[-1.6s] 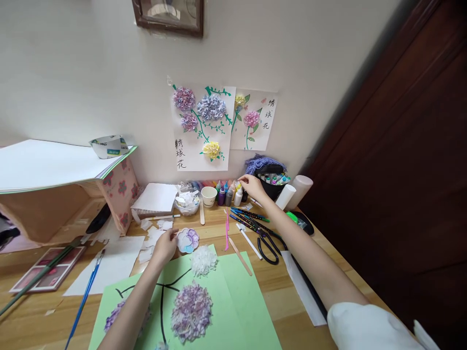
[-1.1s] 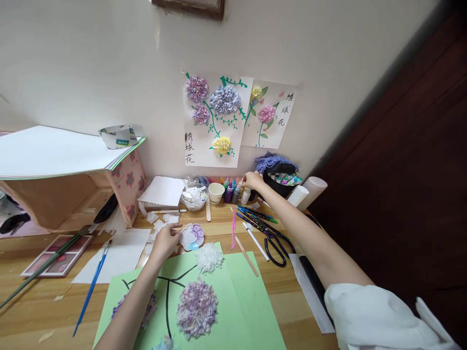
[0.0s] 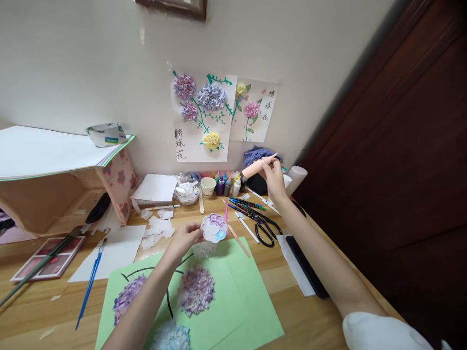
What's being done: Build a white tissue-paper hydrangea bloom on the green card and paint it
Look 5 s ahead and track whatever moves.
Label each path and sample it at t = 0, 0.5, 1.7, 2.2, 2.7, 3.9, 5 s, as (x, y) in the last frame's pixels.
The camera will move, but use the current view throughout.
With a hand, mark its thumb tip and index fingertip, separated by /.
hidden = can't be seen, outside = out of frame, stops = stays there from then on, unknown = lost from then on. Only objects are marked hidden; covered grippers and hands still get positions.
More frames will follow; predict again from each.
flower-shaped paint palette: (215, 227) (233, 252) (237, 261) stops
peach paint bottle: (254, 168) (264, 232) (257, 252) (246, 244) (253, 244) (251, 244) (257, 242)
left hand: (206, 231)/(210, 229) (223, 256)/(226, 248) (250, 270)/(247, 269) (251, 257)/(250, 252) (265, 262)/(263, 247) (254, 251)/(253, 250) (263, 254)/(261, 247)
right hand: (263, 163)/(261, 159) (259, 225)/(266, 220) (257, 259)/(252, 246) (244, 256)/(243, 241) (249, 256)/(255, 249) (247, 253)/(253, 252) (250, 255)/(257, 246)

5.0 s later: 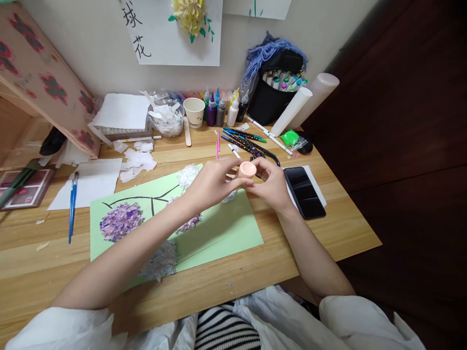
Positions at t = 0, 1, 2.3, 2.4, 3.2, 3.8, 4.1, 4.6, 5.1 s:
peach paint bottle: (247, 172) (196, 153) (207, 120) stops
white paint bottle: (233, 114) (233, 114) (230, 109) (228, 109) (252, 170) (246, 172) (240, 174) stops
left hand: (251, 181)/(250, 175) (194, 157)/(192, 146) (191, 139)/(194, 139) (191, 144)/(195, 145) (248, 187)/(245, 182) (248, 186)/(241, 168) (246, 185)/(246, 178) (240, 185)/(240, 183) (238, 185)/(239, 185)
right hand: (235, 184)/(245, 175) (201, 159)/(193, 159) (228, 116)/(233, 111) (226, 115)/(230, 112) (240, 181)/(247, 171) (240, 181)/(246, 169) (235, 186)/(239, 172) (233, 185)/(239, 179) (233, 185)/(240, 181)

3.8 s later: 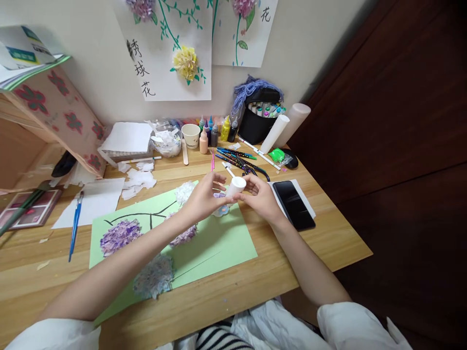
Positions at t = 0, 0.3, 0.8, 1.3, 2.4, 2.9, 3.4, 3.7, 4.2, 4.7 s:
white paint bottle: (236, 188) (231, 190) (231, 192) (230, 192) (237, 186) (233, 188) (226, 132) (224, 133) (225, 138) (226, 143)
left hand: (238, 200)/(232, 184) (236, 199)/(237, 193) (231, 200)/(232, 198) (229, 200)/(231, 200) (232, 199)/(238, 188) (244, 195)/(241, 181) (236, 138)/(229, 136) (233, 132)/(229, 126) (231, 139)/(226, 119) (173, 201)/(175, 211)
right hand: (231, 197)/(236, 185) (226, 200)/(231, 188) (225, 200)/(231, 194) (225, 200)/(231, 196) (230, 194)/(238, 186) unknown

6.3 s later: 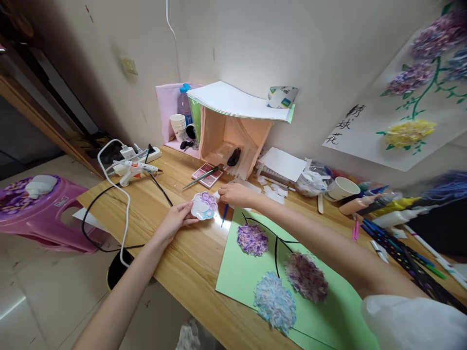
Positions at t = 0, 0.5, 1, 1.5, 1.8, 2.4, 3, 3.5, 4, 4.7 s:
flower-shaped paint palette: (204, 205) (200, 197) (237, 193) (276, 219) (274, 224) (278, 229) stops
blue paintbrush: (225, 211) (221, 215) (322, 208) (362, 278) (351, 282) (345, 281) (334, 276) (335, 275) (343, 280) (335, 278)
left hand: (196, 202)/(200, 206) (192, 194)/(196, 196) (229, 189)/(232, 194) (278, 216)/(276, 221) (272, 219)/(272, 217) (275, 224)/(278, 220) (274, 223)/(276, 221) (275, 224)/(276, 222) (275, 224)/(276, 226) (275, 225)/(275, 227)
right hand: (223, 201)/(225, 205) (224, 208)/(228, 211) (315, 209)/(318, 206) (367, 282)/(353, 274) (351, 287)/(338, 276) (343, 287)/(331, 276) (335, 285)/(322, 273) (335, 283)/(323, 272) (337, 285)/(325, 275) (336, 285)/(322, 273)

